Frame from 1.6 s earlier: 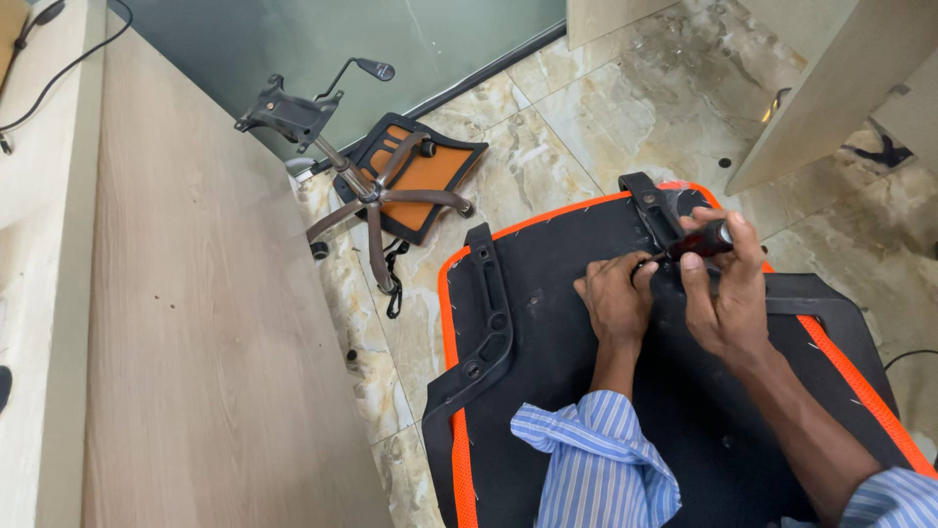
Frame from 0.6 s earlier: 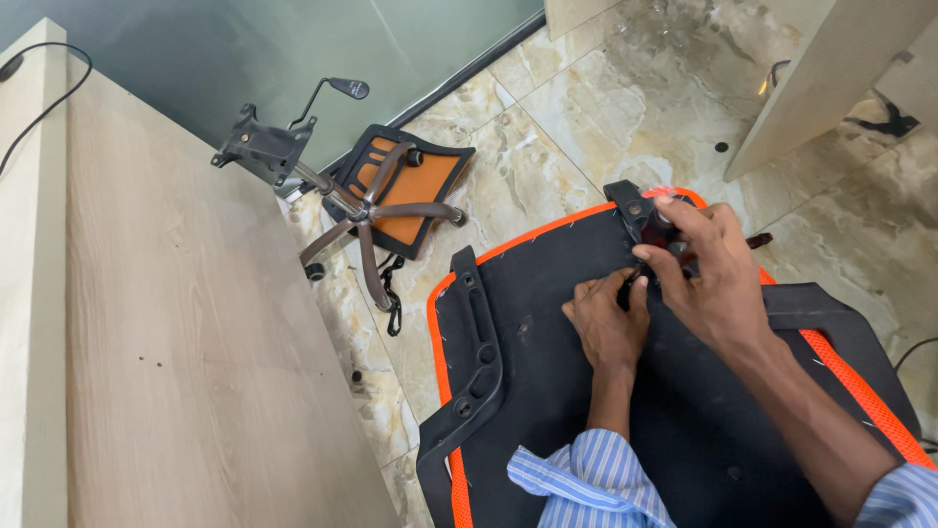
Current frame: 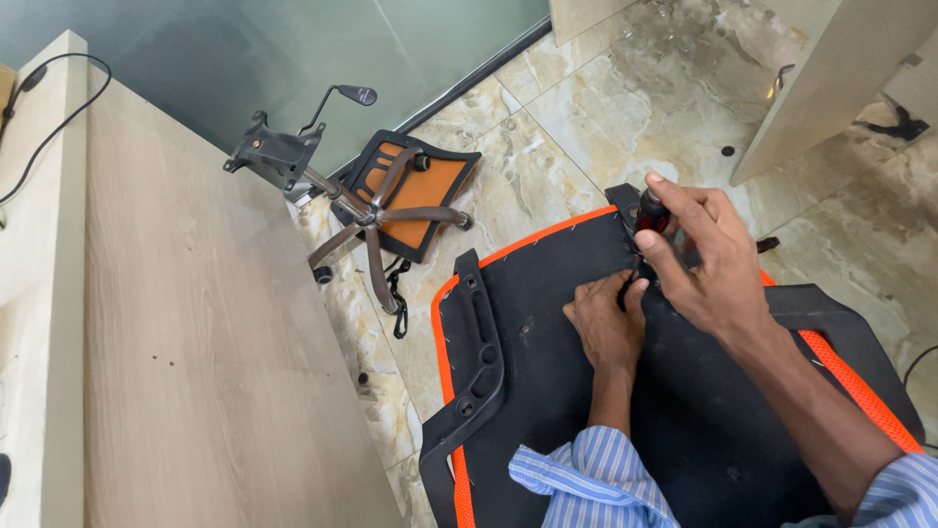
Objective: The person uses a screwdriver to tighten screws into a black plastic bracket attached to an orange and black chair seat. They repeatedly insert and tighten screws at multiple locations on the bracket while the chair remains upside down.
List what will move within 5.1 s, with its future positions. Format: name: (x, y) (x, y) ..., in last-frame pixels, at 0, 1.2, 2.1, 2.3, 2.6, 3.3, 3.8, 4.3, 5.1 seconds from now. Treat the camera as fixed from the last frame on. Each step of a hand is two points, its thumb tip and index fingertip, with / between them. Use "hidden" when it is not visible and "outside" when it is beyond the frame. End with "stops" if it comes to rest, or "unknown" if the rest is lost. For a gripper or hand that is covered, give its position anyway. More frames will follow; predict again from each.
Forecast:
screwdriver with dark red and black handle: (651, 220) (634, 225) (627, 224) (629, 225) (632, 219) (635, 226) (632, 222) (626, 221) (619, 225)
right hand: (644, 238)/(650, 180) (630, 249)/(635, 180) (619, 236)/(616, 199) (619, 239)/(622, 185) (621, 239)/(626, 183) (617, 249)/(623, 193) (622, 237)/(620, 178) (626, 235)/(618, 178) (618, 249)/(606, 183)

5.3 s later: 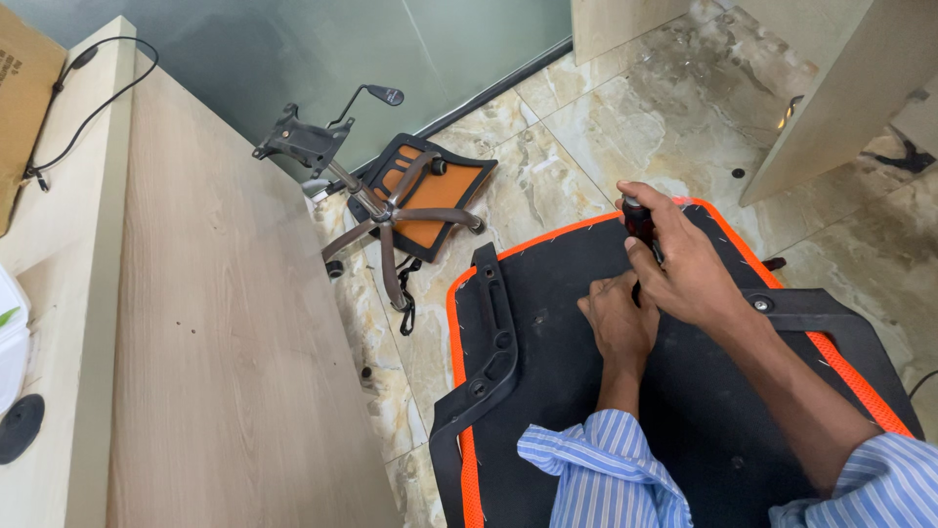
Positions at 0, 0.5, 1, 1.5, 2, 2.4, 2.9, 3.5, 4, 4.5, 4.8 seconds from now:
screwdriver with dark red and black handle: (639, 226) (651, 215) (658, 217) (665, 215) (660, 216) (657, 225) (657, 228) (661, 219) stops
left hand: (651, 287)/(650, 289) (651, 286)/(643, 278) (651, 286)/(641, 274) (651, 293)/(641, 269) (637, 304)/(643, 264) (650, 285)/(648, 271) (658, 284)/(647, 269) (651, 284)/(641, 271) stops
right hand: (632, 247)/(628, 185) (649, 227)/(643, 169) (665, 217)/(657, 167) (674, 215)/(674, 164) (675, 214)/(673, 165) (649, 233)/(663, 190) (641, 239)/(666, 196) (652, 229)/(665, 193) (649, 233)/(674, 188) (658, 237)/(683, 183) (651, 232)/(666, 178)

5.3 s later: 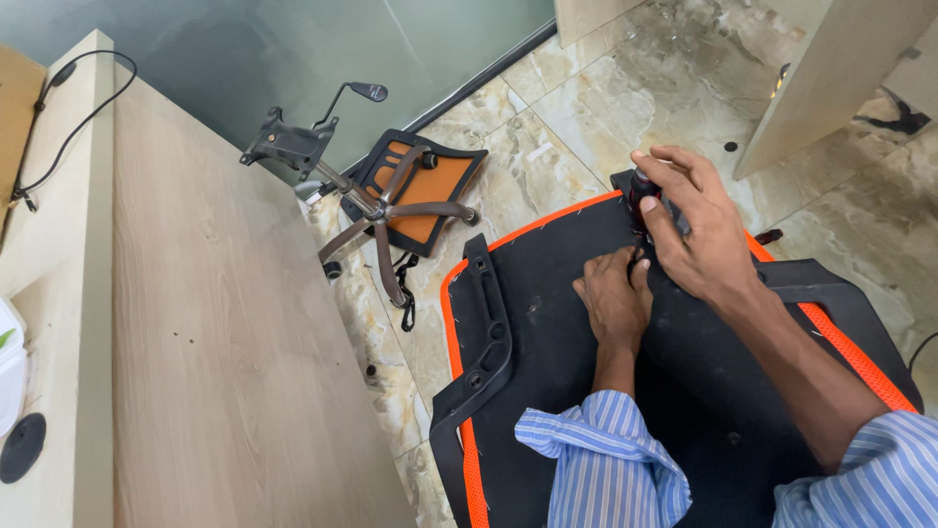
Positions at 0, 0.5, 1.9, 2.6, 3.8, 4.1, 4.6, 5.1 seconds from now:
screwdriver with dark red and black handle: (643, 197) (646, 196) (641, 194) (632, 208) (649, 195) (649, 196) (657, 199) (664, 204)
right hand: (648, 208)/(639, 161) (631, 214)/(638, 158) (624, 210)/(636, 148) (629, 221)/(617, 174) (642, 212)/(657, 167) (634, 214)/(661, 172) (635, 212)/(645, 161) (640, 216)/(646, 156)

